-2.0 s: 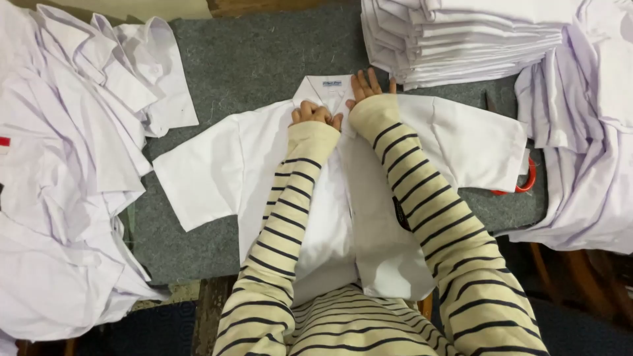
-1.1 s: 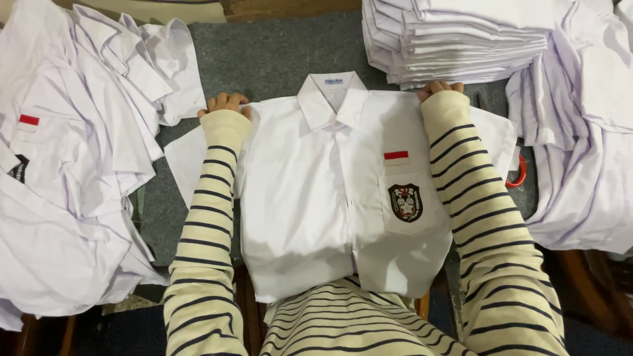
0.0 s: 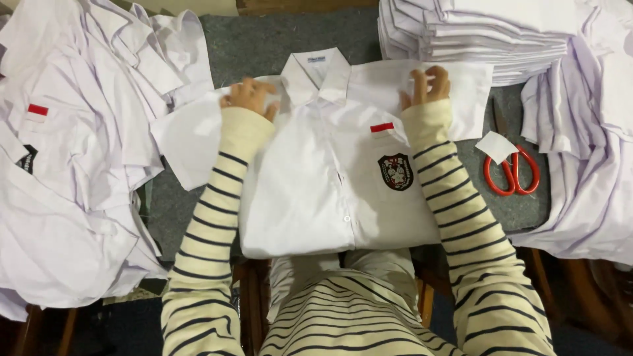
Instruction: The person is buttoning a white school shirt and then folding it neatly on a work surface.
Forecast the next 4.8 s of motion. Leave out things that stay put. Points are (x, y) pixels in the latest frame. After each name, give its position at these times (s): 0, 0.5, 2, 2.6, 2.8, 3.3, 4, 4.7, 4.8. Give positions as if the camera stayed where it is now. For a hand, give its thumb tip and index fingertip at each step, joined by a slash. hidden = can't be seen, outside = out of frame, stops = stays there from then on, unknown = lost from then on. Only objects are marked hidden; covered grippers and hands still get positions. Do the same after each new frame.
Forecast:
left hand: (275, 105)/(274, 95) (322, 184)/(328, 165) (322, 136)/(330, 114) (333, 187)/(329, 181) (338, 185)/(333, 182) (340, 180)/(336, 176) stops
right hand: (403, 91)/(414, 74) (339, 141)/(342, 134) (335, 276)/(334, 239) (345, 185)/(350, 182) (348, 185)/(351, 181) (349, 183)/(350, 179) stops

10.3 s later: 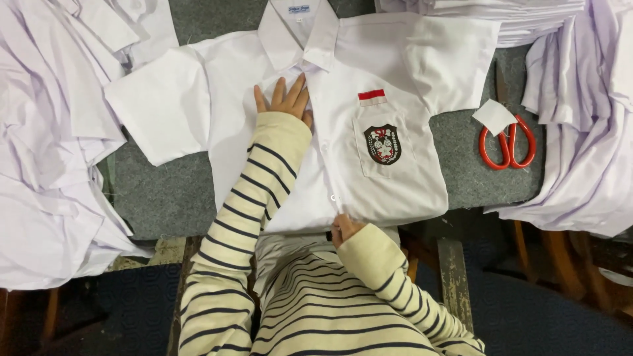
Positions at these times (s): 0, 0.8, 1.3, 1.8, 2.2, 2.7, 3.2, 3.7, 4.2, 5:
left hand: (306, 113)/(308, 87) (307, 91)/(307, 69) (317, 92)/(307, 70) (314, 73)/(307, 74) (313, 65)/(305, 70) (310, 62)/(302, 69) (307, 69)/(291, 58) (347, 144)/(339, 102) (377, 222)/(385, 173) (232, 174)/(230, 165)
right hand: (334, 233)/(339, 226) (341, 241)/(354, 250) (364, 223)/(350, 212) (368, 247)/(374, 247) (379, 264)/(381, 265) (348, 255)/(354, 262) (356, 260)/(363, 256) (407, 193)/(416, 178) (423, 123)/(432, 132) (423, 122)/(434, 128)

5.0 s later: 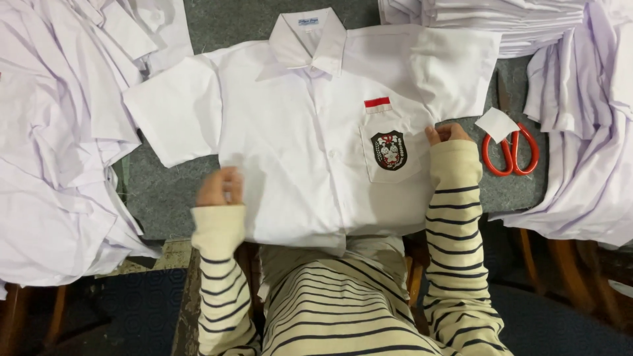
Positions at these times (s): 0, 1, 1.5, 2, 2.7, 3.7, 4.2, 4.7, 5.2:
white short-sleeved school shirt with pocket badge: (330, 151) (341, 129) (325, 113) (324, 118) (328, 128) (329, 117) stops
left hand: (239, 177)/(237, 169) (201, 114)/(179, 125) (187, 64)/(179, 74) (200, 64)/(190, 69) (316, 102)/(310, 95) (324, 100)/(318, 101) stops
right hand: (425, 131)/(436, 137) (479, 63)/(474, 81) (453, 6)/(448, 24) (439, 20)/(438, 31) (327, 109)/(343, 101) (331, 103)/(333, 101) (333, 103)/(334, 101) (322, 106)/(328, 101) (331, 107)/(332, 103)

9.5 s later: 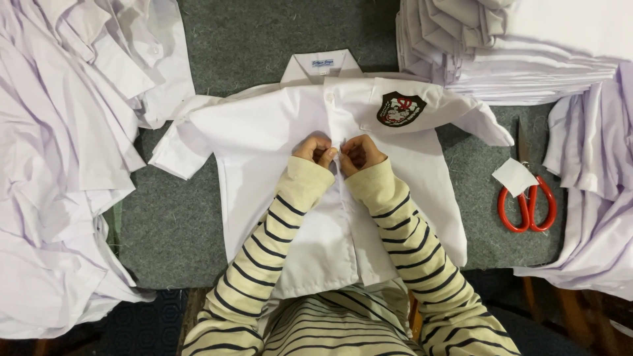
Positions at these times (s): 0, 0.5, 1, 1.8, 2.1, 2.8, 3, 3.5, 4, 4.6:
white short-sleeved school shirt with pocket badge: (338, 165) (339, 166) (338, 165) (338, 174) (337, 175) (336, 177) (336, 177) (335, 175) (341, 204) (339, 192)
left hand: (335, 147)/(332, 147) (333, 145)/(332, 146) (339, 148)/(333, 144) (333, 139)/(329, 134) (331, 141)/(329, 135) (330, 140)/(326, 135) (330, 141)/(324, 135) (326, 143)/(321, 137) (252, 245)/(247, 235) (243, 292)/(234, 307)
right hand: (339, 157)/(345, 151) (342, 155)/(343, 150) (345, 150)/(343, 150) (342, 252)/(356, 225) (347, 253)/(351, 227) (348, 246)/(356, 217) (362, 271)/(383, 235) (378, 279)/(389, 258) (470, 254)/(481, 245) (463, 234)/(465, 239)

